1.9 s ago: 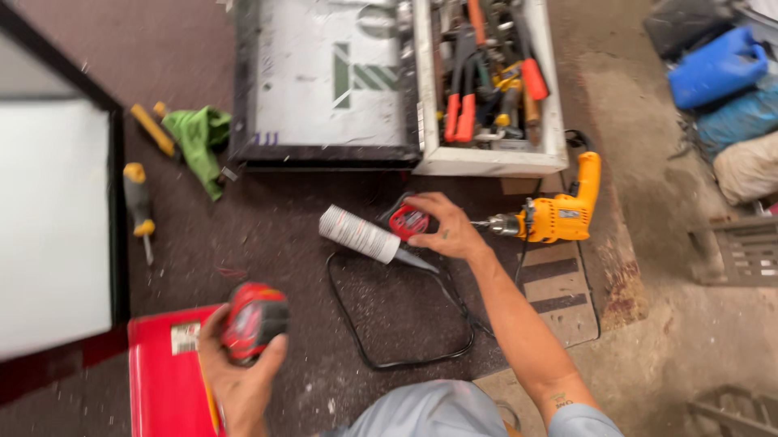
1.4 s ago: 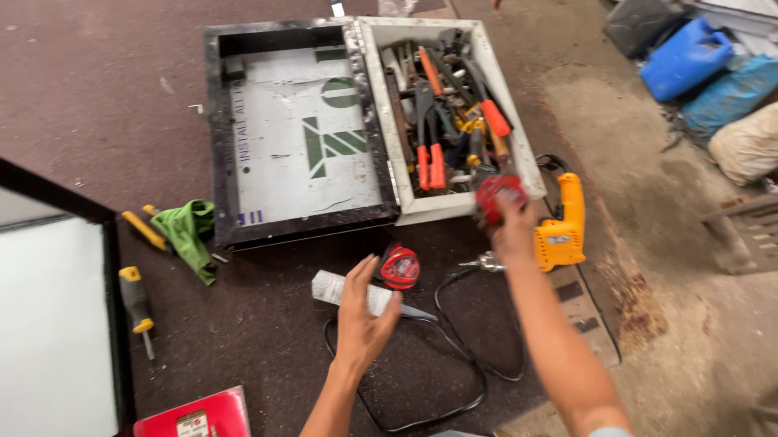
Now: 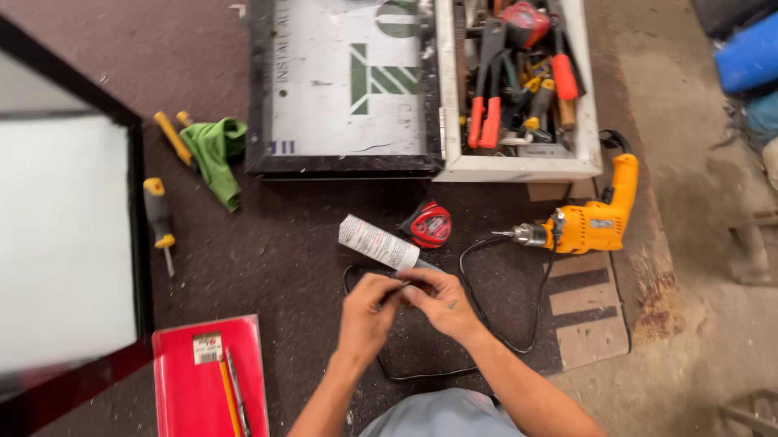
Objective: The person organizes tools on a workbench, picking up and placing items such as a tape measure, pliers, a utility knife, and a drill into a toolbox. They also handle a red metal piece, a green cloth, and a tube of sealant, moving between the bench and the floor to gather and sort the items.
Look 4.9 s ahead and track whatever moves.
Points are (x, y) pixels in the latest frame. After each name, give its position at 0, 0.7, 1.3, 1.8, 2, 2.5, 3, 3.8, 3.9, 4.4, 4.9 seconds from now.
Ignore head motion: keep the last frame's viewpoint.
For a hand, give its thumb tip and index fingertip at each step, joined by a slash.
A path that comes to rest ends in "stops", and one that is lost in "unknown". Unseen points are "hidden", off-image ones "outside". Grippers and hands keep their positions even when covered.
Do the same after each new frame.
green cloth: (216, 153) (219, 156) (389, 254) (275, 259) stops
yellow-handled pliers: (175, 137) (175, 137) (175, 137) (202, 148) (181, 180) (187, 183) (195, 179) (343, 224) (461, 220) (533, 92) (533, 92)
yellow and black screwdriver: (159, 221) (159, 221) (159, 221) (159, 221) (159, 221) (160, 205) (164, 201) (328, 201) (425, 210) (540, 127) (540, 127)
white sealant tube: (381, 244) (381, 244) (381, 244) (381, 244) (381, 244) (381, 244) (381, 244) (381, 244) (381, 244) (378, 255) (360, 298)
yellow corded drill: (588, 226) (588, 226) (588, 226) (588, 226) (588, 226) (588, 226) (588, 226) (588, 226) (588, 226) (588, 226) (603, 254)
left hand: (398, 285)/(393, 275) (215, 190)/(175, 162) (315, 293)/(306, 270) (218, 191)/(181, 174) (196, 218)/(161, 208) (212, 212)/(184, 210) (219, 203)/(171, 198) (360, 262)/(342, 233) (420, 263)/(424, 229) (417, 302)/(426, 257) (401, 291)/(399, 264)
right hand: (414, 286)/(408, 271) (492, 188)/(493, 180) (383, 266)/(379, 248) (346, 301)/(336, 270) (378, 283)/(372, 265) (367, 283)/(362, 268) (354, 290)/(346, 275) (397, 278)/(394, 232) (435, 252)/(425, 219) (533, 198)/(539, 168) (551, 275)/(568, 233)

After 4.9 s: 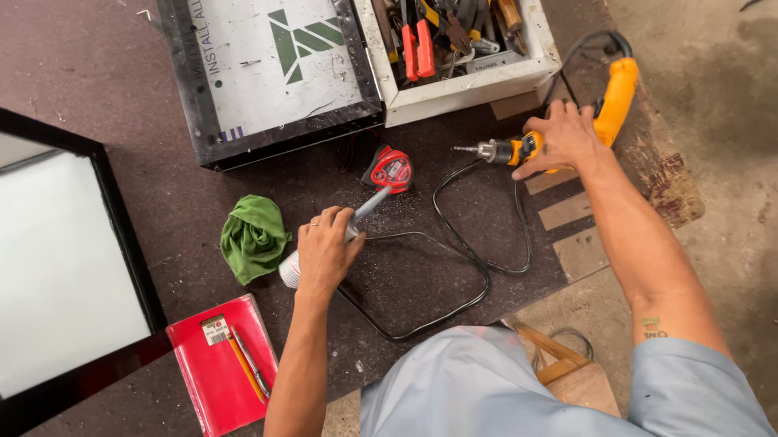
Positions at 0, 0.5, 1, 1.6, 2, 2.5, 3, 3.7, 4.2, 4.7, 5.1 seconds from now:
red tape measure with strap: (389, 170) (389, 170) (352, 177) (308, 215) stops
white sealant tube: (319, 251) (282, 266) (282, 266) (282, 266) (282, 266) (264, 258) (662, 177) outside outside outside outside
yellow corded drill: (569, 141) (572, 205) (529, 191) (532, 188) (456, 210) (425, 233) (403, 347) stops
left hand: (361, 236)/(350, 210) (362, 238)/(340, 216) (375, 190)/(338, 162) (352, 240)/(330, 224) (369, 300)/(360, 293) (280, 279)/(239, 282) (635, 209)/(605, 177) outside outside outside outside
right hand: (520, 180)/(530, 132) (516, 187)/(548, 158) (539, 216)/(562, 184) (554, 242)/(562, 182) (497, 263)/(494, 203) (493, 277)/(495, 221) (729, 167)/(760, 126) outside outside outside outside

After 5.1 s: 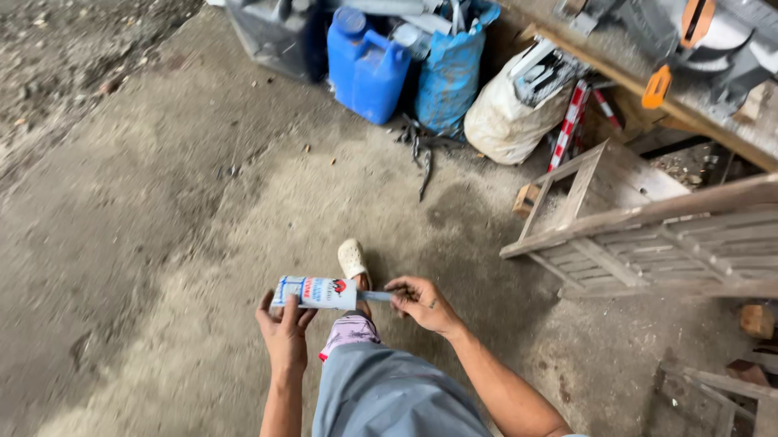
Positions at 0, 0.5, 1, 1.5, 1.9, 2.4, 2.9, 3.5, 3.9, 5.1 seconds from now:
white sealant tube: (317, 293) (476, 130) hidden hidden hidden hidden hidden hidden hidden hidden
left hand: (292, 299)/(277, 291) (394, 203)/(383, 180) (367, 339)/(347, 350) (438, 353)/(432, 362) (416, 340)/(410, 346) (378, 359)/(389, 358) outside outside outside outside
right hand: (393, 297)/(388, 292) (486, 164)/(475, 170) (439, 91)/(450, 112) (352, 226)/(354, 224) (335, 226)/(348, 222) (221, 288)/(223, 281) (70, 412)/(71, 413) outside outside outside

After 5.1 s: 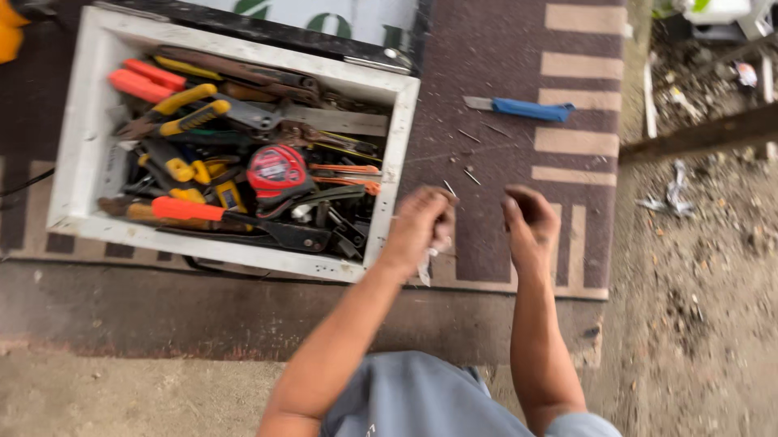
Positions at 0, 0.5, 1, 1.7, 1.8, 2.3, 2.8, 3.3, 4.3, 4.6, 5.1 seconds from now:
small clear plastic bag: (427, 257) (444, 287) (444, 287) (444, 287) (444, 287) (444, 287) (461, 226) (405, 247) (409, 328) (410, 352) (433, 336)
blue utility knife: (523, 108) (523, 108) (523, 108) (523, 108) (523, 108) (523, 108) (523, 108) (493, 127) (357, 292) (360, 312) (328, 312)
bunch of small metal pins: (464, 160) (455, 180) (469, 199) (452, 167) (461, 165) (478, 184) hidden hidden hidden hidden hidden
left hand: (438, 192)/(447, 197) (325, 168)/(325, 149) (437, 254)/(437, 234) (438, 170)/(434, 161) (447, 159)/(445, 150) (470, 175)/(474, 166) (439, 288)/(439, 268) (398, 272)/(405, 251) (360, 292)/(369, 282) (347, 300)/(366, 292) (320, 305)/(339, 299)
right hand: (500, 205)/(501, 192) (448, 161)/(449, 157) (469, 204)/(478, 200) (460, 165)/(461, 159) (465, 168)/(465, 160) (478, 177)/(471, 174) (674, 121)/(641, 116) (506, 139)/(511, 121) (393, 313)/(382, 294) (393, 332)/(389, 289) (413, 314)/(401, 295)

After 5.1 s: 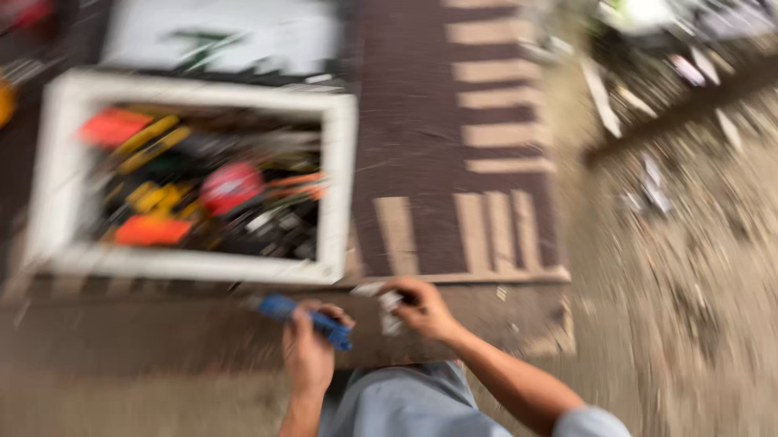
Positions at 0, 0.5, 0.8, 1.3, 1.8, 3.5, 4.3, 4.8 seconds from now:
small clear plastic bag: (387, 306) (304, 335) outside outside outside hidden hidden hidden
blue utility knife: (306, 320) (287, 340) outside outside outside outside outside outside
left hand: (297, 315)/(315, 307) (301, 375)/(280, 359) outside outside outside outside outside outside
right hand: (393, 311)/(377, 295) (321, 311)/(308, 300) (263, 429)/(262, 435) outside outside outside outside outside

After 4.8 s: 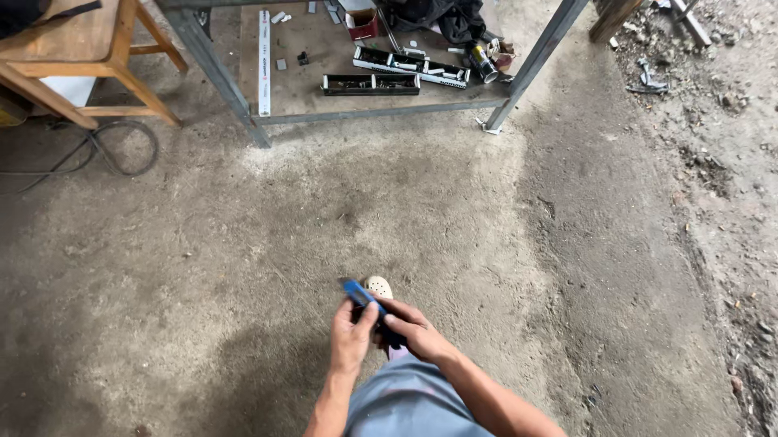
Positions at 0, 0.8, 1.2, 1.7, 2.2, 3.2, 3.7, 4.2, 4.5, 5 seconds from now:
blue utility knife: (366, 302) (285, 187) (242, 94) (177, 19) outside outside outside outside outside outside
left hand: (372, 304)/(371, 294) (298, 190)/(296, 185) (249, 94)/(252, 90) (178, 14)/(184, 14) outside outside outside outside outside outside
right hand: (386, 316)/(372, 299) (306, 188)/(295, 181) (261, 107)/(256, 102) (196, 40)/(195, 30) outside outside outside outside outside outside

